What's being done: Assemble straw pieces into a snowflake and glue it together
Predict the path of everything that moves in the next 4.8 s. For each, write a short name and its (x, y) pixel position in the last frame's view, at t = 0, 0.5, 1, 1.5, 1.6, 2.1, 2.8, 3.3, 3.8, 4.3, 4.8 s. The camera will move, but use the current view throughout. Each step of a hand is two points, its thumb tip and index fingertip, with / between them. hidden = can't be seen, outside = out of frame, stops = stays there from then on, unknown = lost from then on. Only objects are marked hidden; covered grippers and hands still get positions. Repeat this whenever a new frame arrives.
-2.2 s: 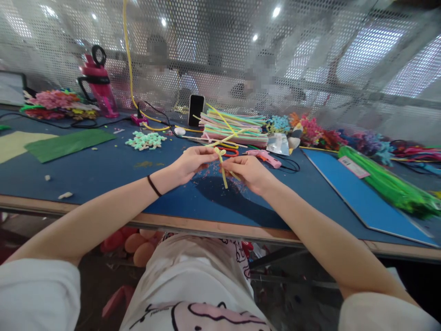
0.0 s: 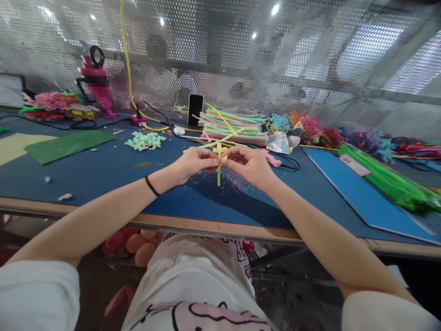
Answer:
small yellow pipe-cleaner snowflake branch: (220, 156) (224, 157) (225, 152) (219, 153) (221, 155) (225, 156) (221, 147) (220, 149) (219, 153) (220, 153) (221, 156)
left hand: (224, 163)/(218, 166) (229, 165)/(223, 165) (219, 160)/(220, 161) (223, 158)/(218, 161) (224, 160)/(219, 165) (223, 165)/(219, 168) (221, 150)/(220, 151) (224, 153)/(219, 155) (224, 156)/(220, 160) (225, 160)/(217, 163) (221, 153)/(218, 155)
right hand: (221, 163)/(223, 159) (227, 163)/(227, 164) (224, 160)/(225, 160) (225, 159)/(226, 160) (225, 164)/(223, 161) (226, 165)/(235, 169) (220, 162)/(220, 167) (221, 161)/(220, 164) (223, 162)/(220, 167) stops

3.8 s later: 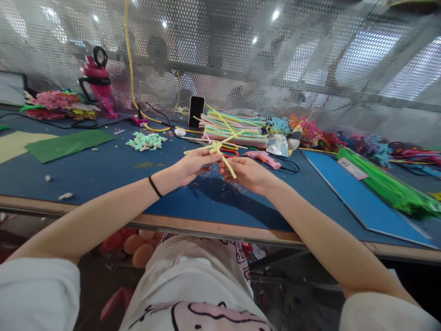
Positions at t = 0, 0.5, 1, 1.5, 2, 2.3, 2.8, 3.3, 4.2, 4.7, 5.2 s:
small yellow pipe-cleaner snowflake branch: (220, 154) (221, 155) (222, 158) (223, 162) (222, 154) (222, 156) (222, 155) (222, 155) (227, 156) stops
left hand: (225, 157)/(221, 161) (226, 162)/(218, 165) (222, 155)/(218, 157) (222, 160)/(220, 164) (226, 162)/(221, 162) (224, 162)/(221, 165) (223, 158)/(221, 164) (226, 161)/(221, 164) (232, 167)/(225, 167) stops
right hand: (224, 163)/(220, 168) (223, 163)/(222, 168) (219, 169)/(221, 169) (219, 169)/(225, 177) (221, 166)/(223, 156) (220, 167)/(227, 173) (226, 163)/(226, 166) (224, 158)/(225, 160) (229, 163)/(228, 163) (234, 166)/(227, 164) (234, 164)/(227, 163)

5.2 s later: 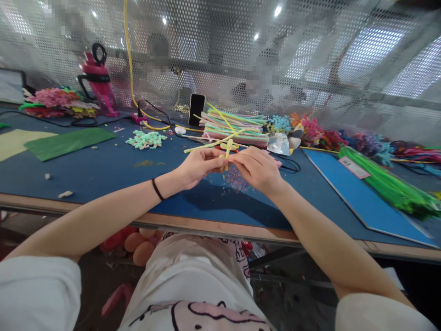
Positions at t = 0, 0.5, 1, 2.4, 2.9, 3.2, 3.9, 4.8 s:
small yellow pipe-cleaner snowflake branch: (228, 152) (227, 154) (226, 148) (216, 152) (214, 154) (217, 156) (224, 158) (223, 163)
left hand: (232, 162)/(226, 161) (228, 160)/(226, 159) (223, 155)/(222, 154) (226, 158)/(221, 161) (222, 158)/(219, 160) (223, 157)/(226, 159) (221, 158)/(225, 158) (221, 164)/(225, 159)
right hand: (234, 163)/(227, 162) (228, 160)/(233, 166) (231, 154)/(227, 159) (220, 162)/(225, 171) (221, 162)/(226, 167) (225, 157)/(225, 160) (226, 158)/(227, 158) (226, 163)/(228, 164)

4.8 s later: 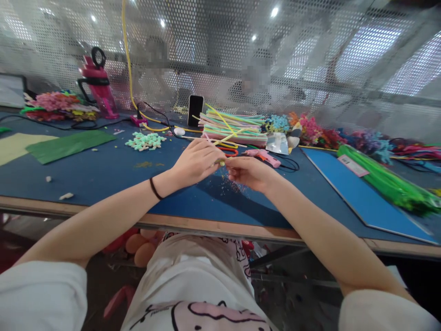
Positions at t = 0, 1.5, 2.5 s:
left hand: (220, 164)/(224, 160) (220, 168)/(225, 148) (217, 167)/(228, 163)

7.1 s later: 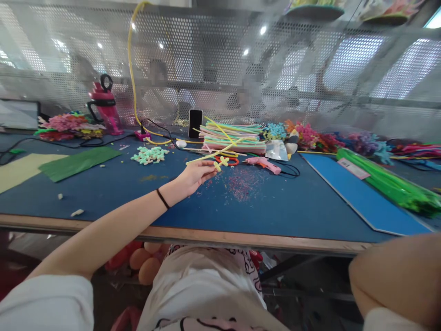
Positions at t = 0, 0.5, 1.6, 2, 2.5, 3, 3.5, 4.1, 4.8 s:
left hand: (214, 169)/(214, 164) (218, 167)/(214, 163) (223, 175)/(221, 172) (223, 176)/(221, 173) (225, 172)/(221, 169) (225, 171)/(219, 165) (221, 166)/(223, 165) (223, 167)/(219, 167) (223, 170)/(218, 172)

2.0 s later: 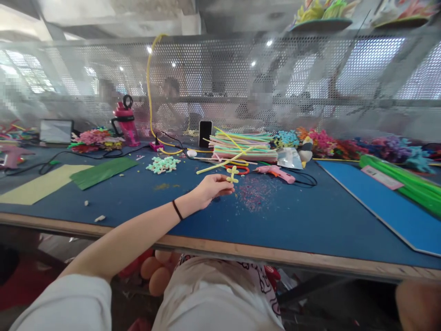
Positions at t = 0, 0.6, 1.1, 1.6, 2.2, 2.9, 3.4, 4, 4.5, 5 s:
small yellow pipe-cleaner snowflake branch: (232, 176) (230, 171) (230, 169) (235, 169) (232, 170) (232, 172) (229, 167) (227, 171) (228, 177) (231, 181)
left hand: (233, 186)/(231, 183) (235, 182)/(231, 179) (234, 181)/(228, 175) (231, 176)/(233, 175) (233, 177)/(229, 178) (233, 181)/(228, 182) (231, 175)/(227, 176) (231, 174)/(226, 176) (229, 174)/(226, 175) (233, 175)/(226, 179)

